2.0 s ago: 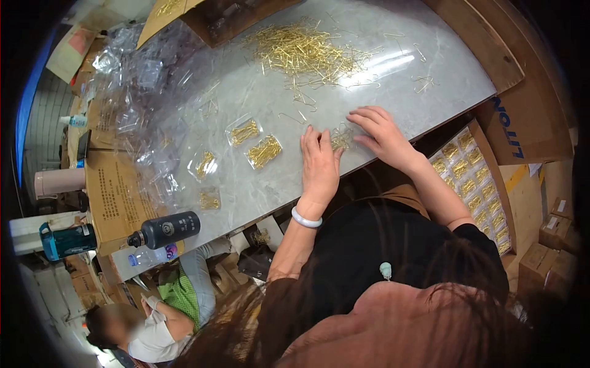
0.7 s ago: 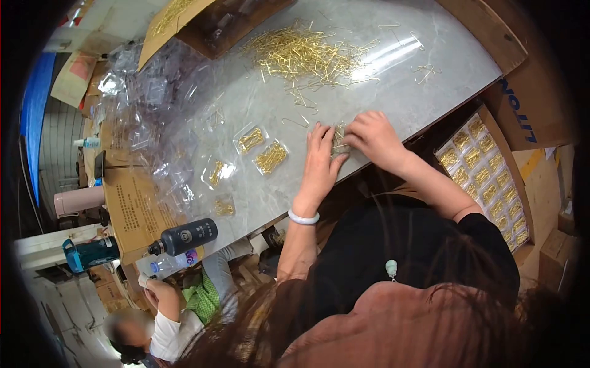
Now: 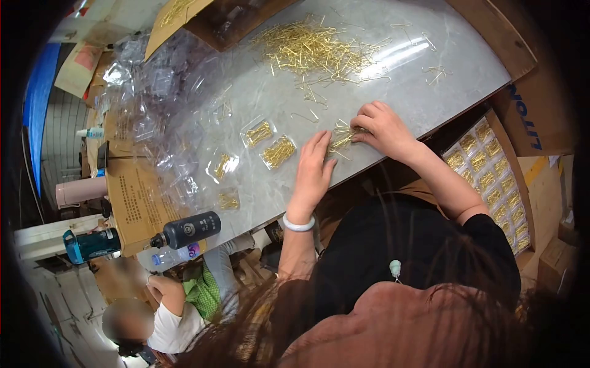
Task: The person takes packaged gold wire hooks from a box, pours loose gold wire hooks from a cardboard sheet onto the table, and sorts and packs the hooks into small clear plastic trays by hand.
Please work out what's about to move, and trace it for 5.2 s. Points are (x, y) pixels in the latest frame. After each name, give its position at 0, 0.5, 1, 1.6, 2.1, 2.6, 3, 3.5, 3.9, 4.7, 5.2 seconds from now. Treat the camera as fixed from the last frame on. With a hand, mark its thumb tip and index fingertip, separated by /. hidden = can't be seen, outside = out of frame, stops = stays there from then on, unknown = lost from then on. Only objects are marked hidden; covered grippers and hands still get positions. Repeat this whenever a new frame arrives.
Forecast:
small bunch of gold wire hooks: (342, 137) (350, 143) (346, 148) (350, 160) (356, 169) (342, 150) (353, 163) (346, 156) (345, 151) (349, 148) (339, 149)
left hand: (336, 162)/(329, 132) (344, 154)/(340, 133) (347, 158)/(339, 145) (350, 165)/(340, 158) (356, 175)/(346, 164) (343, 155)/(336, 147) (357, 151)/(363, 146) (333, 136)/(351, 136) (336, 142)/(349, 140) (354, 148)/(364, 144) (329, 140)/(343, 138)
right hand: (357, 140)/(356, 125) (361, 151)/(357, 131) (357, 149)/(351, 137) (363, 172)/(354, 153) (366, 170)/(363, 162) (347, 149)/(349, 141) (344, 140)/(336, 137) (355, 178)/(348, 160) (357, 174)/(354, 164) (362, 137)/(354, 124) (359, 142)/(351, 119)

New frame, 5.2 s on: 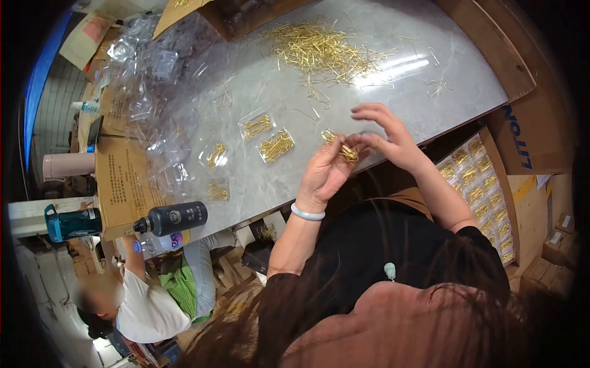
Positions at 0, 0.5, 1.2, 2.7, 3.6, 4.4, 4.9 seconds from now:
clear plastic tray of gold hooks: (218, 190) (218, 190) (218, 190) (218, 190) (252, 194) (341, 155) (344, 151)
small bunch of gold wire hooks: (341, 146) (350, 154) (356, 159) (341, 160) (347, 148) (337, 144) (342, 151)
left hand: (332, 137)/(346, 136) (353, 150)/(365, 146) (337, 139)/(365, 153) (330, 137)/(341, 146) (259, 210)/(255, 191) (348, 175)/(349, 159) (352, 163)/(331, 134)
right hand: (361, 141)/(355, 118) (364, 156)/(352, 133) (354, 139)/(346, 138) (335, 140)/(343, 142) (342, 124)/(355, 132) (328, 119)/(343, 122) (335, 127)/(339, 123)

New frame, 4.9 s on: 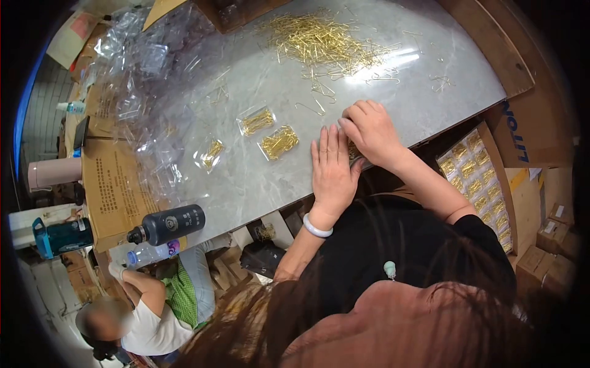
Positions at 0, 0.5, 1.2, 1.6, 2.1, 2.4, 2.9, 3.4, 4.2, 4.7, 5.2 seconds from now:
clear plastic tray of gold hooks: (351, 147) (358, 138) (324, 141) stops
small bunch of gold wire hooks: hidden hidden hidden hidden hidden (333, 96) (312, 97) (347, 91) (394, 110) (390, 114) (401, 118)
large pile of gold wire hooks: (321, 43) (321, 43) (321, 43) (321, 43) (316, 37) (300, 23) (306, 23) stops
left hand: (361, 159)/(340, 130) (361, 159)/(349, 132) (349, 155)/(343, 130) (339, 164)/(334, 138) (330, 162)/(324, 139) (332, 162)/(323, 137) (333, 168)/(326, 141) (328, 163)/(321, 139) (369, 130)/(372, 105) (373, 115)/(374, 95) (384, 120)/(386, 110)
right hand: (344, 122)/(349, 118) (370, 135)/(361, 121) (405, 52)/(417, 34) (399, 91)/(405, 68) (348, 59)/(345, 48) (345, 29)/(345, 16) (316, 113)/(305, 97) (340, 106)/(338, 76) (411, 130)/(419, 112) (396, 116)/(398, 106) (413, 132)/(417, 116)

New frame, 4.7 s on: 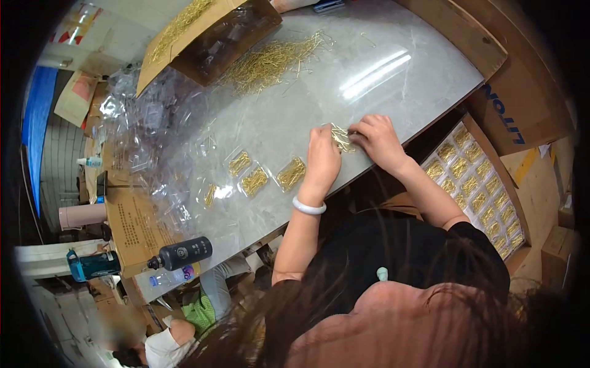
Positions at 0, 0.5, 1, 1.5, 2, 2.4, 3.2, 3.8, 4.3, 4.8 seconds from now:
small bunch of gold wire hooks: (342, 139) (354, 140) (349, 151) (353, 160) (354, 174) (348, 176) (294, 171) hidden hidden hidden
left hand: (332, 142)/(331, 123) (344, 143)/(344, 134) (348, 157)/(344, 148) (351, 170)/(346, 156) (345, 186)/(346, 169) (337, 186)/(342, 171) (255, 188)/(252, 175) (306, 188)/(284, 168) stops
right hand: (354, 138)/(353, 128) (372, 150)/(373, 133) (358, 163)/(355, 137) (366, 172)/(363, 147) (364, 177)/(358, 165) (358, 174)/(354, 168) (298, 169)/(302, 164) (306, 165)/(298, 153) (304, 183)/(290, 163) (356, 54)/(368, 37)

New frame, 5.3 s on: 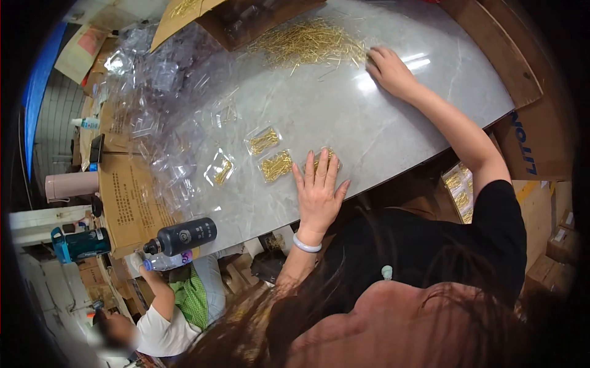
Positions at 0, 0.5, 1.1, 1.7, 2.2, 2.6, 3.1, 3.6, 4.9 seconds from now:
small bunch of gold wire hooks: hidden hidden hidden hidden hidden hidden hidden (365, 142) (374, 128)
large pile of gold wire hooks: (309, 43) (312, 46) (310, 51) (315, 59) (326, 65) (329, 56) (328, 55) (324, 60) (350, 54)
left hand: (347, 183)/(335, 155) (348, 183)/(335, 156) (343, 182)/(312, 158) (322, 167)/(302, 146) (380, 170)/(367, 141) (385, 152)/(355, 120) (382, 160)/(352, 131) (380, 161)/(349, 132) (383, 153)/(358, 117)
right hand: (368, 68)/(368, 51) (362, 80)/(359, 64) (361, 93)/(354, 75) (365, 114)/(358, 96) (363, 104)/(357, 87) (373, 73)/(371, 53) (380, 95)/(382, 82) (358, 88)/(349, 82) (391, 109)/(389, 86)

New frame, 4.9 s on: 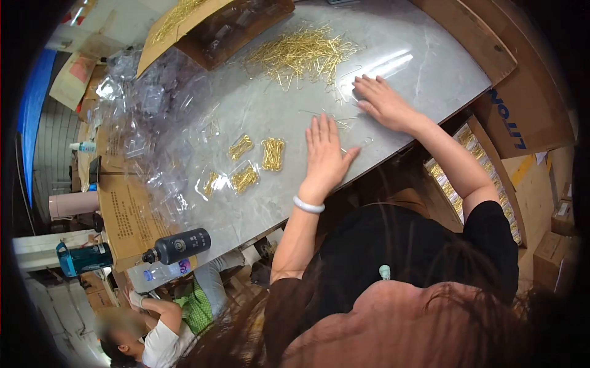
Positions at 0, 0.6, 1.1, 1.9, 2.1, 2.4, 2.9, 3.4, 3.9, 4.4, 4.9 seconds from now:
small bunch of gold wire hooks: (345, 125) (340, 125) (346, 122) (333, 147) (328, 152) (330, 147) (327, 152) (326, 158) (329, 151) (329, 159) (331, 160)
left hand: (356, 148)/(328, 118) (347, 143)/(327, 117) (347, 139)/(332, 116) (334, 161)/(324, 129) (329, 158)/(318, 129) (333, 159)/(315, 132) (325, 165)/(317, 142) (324, 163)/(314, 141) (327, 167)/(318, 142) (330, 166)/(316, 141) (325, 172)/(317, 151)
right hand: (359, 105)/(355, 83) (349, 118)/(334, 109) (349, 102)/(345, 97) (343, 158)/(338, 121) (332, 165)/(323, 131) (349, 166)/(347, 128) (341, 163)/(330, 134) (332, 171)/(328, 140) (335, 160)/(337, 147) (345, 162)/(333, 150) (346, 160)/(339, 142)

